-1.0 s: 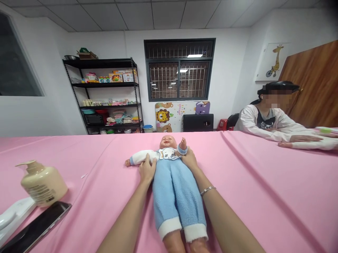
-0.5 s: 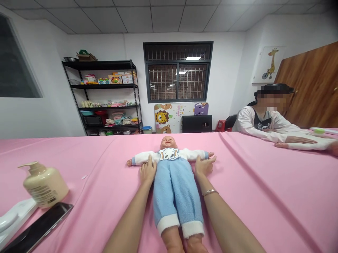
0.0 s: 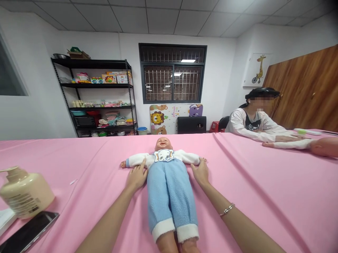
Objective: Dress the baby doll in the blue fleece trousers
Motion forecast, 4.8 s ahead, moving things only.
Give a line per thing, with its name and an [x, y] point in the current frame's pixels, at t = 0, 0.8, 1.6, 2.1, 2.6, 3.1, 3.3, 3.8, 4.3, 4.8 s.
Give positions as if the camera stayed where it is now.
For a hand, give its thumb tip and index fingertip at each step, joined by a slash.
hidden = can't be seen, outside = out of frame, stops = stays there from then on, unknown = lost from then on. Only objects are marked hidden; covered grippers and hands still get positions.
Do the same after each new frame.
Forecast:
left hand: [147, 169]/[146, 161] [151, 162]/[151, 161] [151, 165]/[151, 172] [152, 163]/[150, 169] [147, 162]/[146, 167] stops
right hand: [193, 164]/[198, 158] [178, 174]/[174, 171] [150, 224]/[152, 210] outside [177, 166]/[176, 167] [184, 170]/[186, 171] [184, 170]/[184, 172] [183, 171]/[182, 171] [182, 170]/[182, 171] [183, 164]/[186, 172]

